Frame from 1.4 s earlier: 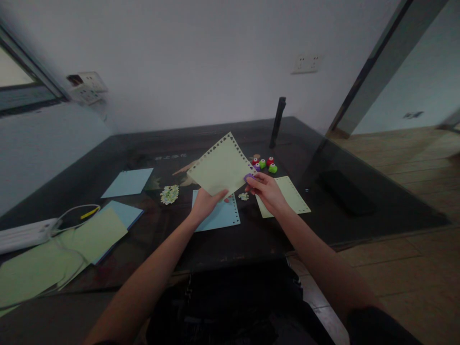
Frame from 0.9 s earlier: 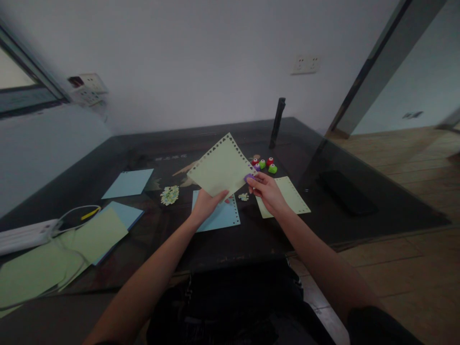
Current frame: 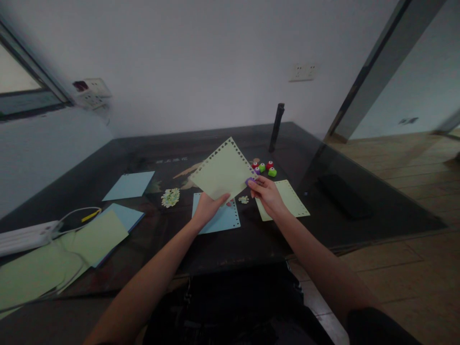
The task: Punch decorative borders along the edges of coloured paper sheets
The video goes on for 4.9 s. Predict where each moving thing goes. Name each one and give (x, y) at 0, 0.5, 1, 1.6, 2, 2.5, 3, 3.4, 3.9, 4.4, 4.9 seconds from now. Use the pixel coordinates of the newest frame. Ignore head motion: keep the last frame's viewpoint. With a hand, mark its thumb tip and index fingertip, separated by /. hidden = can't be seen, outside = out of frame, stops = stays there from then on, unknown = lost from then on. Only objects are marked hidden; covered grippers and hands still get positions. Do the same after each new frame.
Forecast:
light green punched paper sheet: (223, 171) (223, 171) (221, 169) (215, 166) (214, 164) (216, 165) (215, 166) (217, 167) (215, 167) (220, 170) (224, 172)
purple craft punch: (250, 182) (249, 182) (247, 182) (247, 182) (250, 183) (248, 187) (243, 190) (242, 190) (262, 167) (280, 156) (277, 163)
left hand: (228, 195)/(227, 195) (227, 195)/(225, 188) (226, 193)/(225, 187) (221, 189)/(221, 187) (221, 189)/(222, 188) (221, 189)/(222, 190) (220, 188)/(220, 190) (218, 188)/(218, 192) (215, 185)/(214, 184) (218, 188)/(217, 187) (222, 190)/(219, 187)
right hand: (248, 182)/(250, 184) (247, 180)/(249, 185) (246, 182)/(247, 184) (251, 175)/(244, 181) (255, 173)/(244, 183) (250, 176)/(243, 187) (244, 182)/(240, 191) (241, 188)/(238, 183) (257, 167)/(257, 167) (276, 158)/(277, 156) (275, 165)/(274, 164)

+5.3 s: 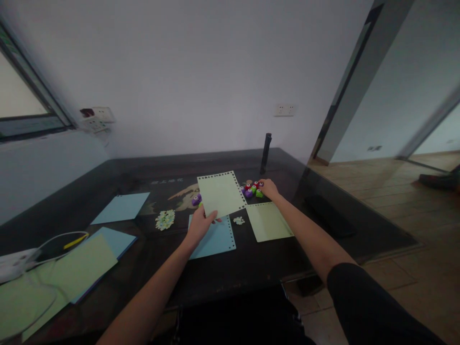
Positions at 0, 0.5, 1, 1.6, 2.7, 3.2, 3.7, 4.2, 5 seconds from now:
light green punched paper sheet: (221, 194) (223, 195) (230, 199) (239, 197) (274, 219) (274, 220) stops
left hand: (218, 212)/(216, 210) (219, 212)/(217, 209) (218, 210)/(217, 208) (217, 204)/(213, 200) (253, 221)/(252, 215) (253, 222)/(253, 218) (254, 220)/(254, 218) (208, 217)/(210, 213) (211, 223)/(208, 211)
right hand: (259, 187)/(257, 184) (260, 184)/(259, 183) (242, 197)/(246, 197) (251, 195)/(254, 195) (284, 214)/(281, 210) (285, 215)/(281, 213) (285, 214)/(282, 212) (242, 209)/(238, 208) (224, 219)/(222, 210)

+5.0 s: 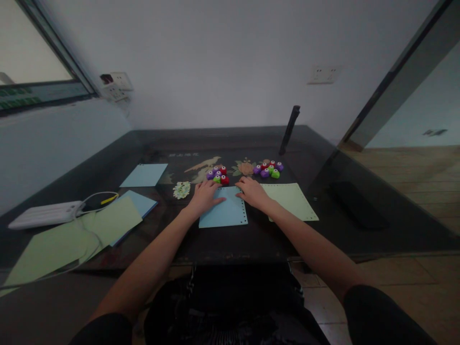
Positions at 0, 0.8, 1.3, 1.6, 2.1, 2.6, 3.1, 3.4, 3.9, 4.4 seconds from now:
light blue punched paper sheet: (224, 207) (224, 207) (224, 207) (223, 207) (232, 182) (232, 176) (240, 169) (265, 159) (272, 157) (272, 156)
left hand: (224, 198)/(222, 186) (224, 199)/(223, 187) (224, 199)/(222, 189) (223, 198)/(222, 189) (220, 183)/(217, 178) (218, 181)/(217, 185) (210, 174)/(214, 174) (218, 176)/(220, 172) (226, 183)/(225, 178) (235, 179)/(230, 174)
right hand: (237, 195)/(235, 186) (238, 194)/(237, 188) (239, 192)/(239, 188) (238, 193)/(236, 190) (247, 175)/(248, 173) (242, 188)/(242, 188) (248, 183)/(249, 184) (267, 177)/(266, 176) stops

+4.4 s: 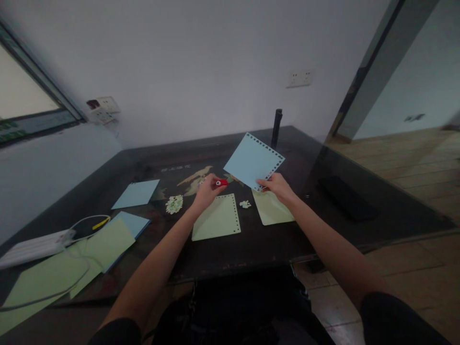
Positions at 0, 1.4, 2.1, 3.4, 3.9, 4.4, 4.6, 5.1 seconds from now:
light blue punched paper sheet: (254, 162) (250, 162) (245, 164) (239, 168) stops
red craft punch: (221, 183) (238, 195) stops
left hand: (226, 187)/(220, 182) (243, 198)/(241, 194) stops
right hand: (257, 182)/(256, 180) (250, 182)/(251, 181) (248, 185)/(249, 186) (244, 190)/(244, 189) stops

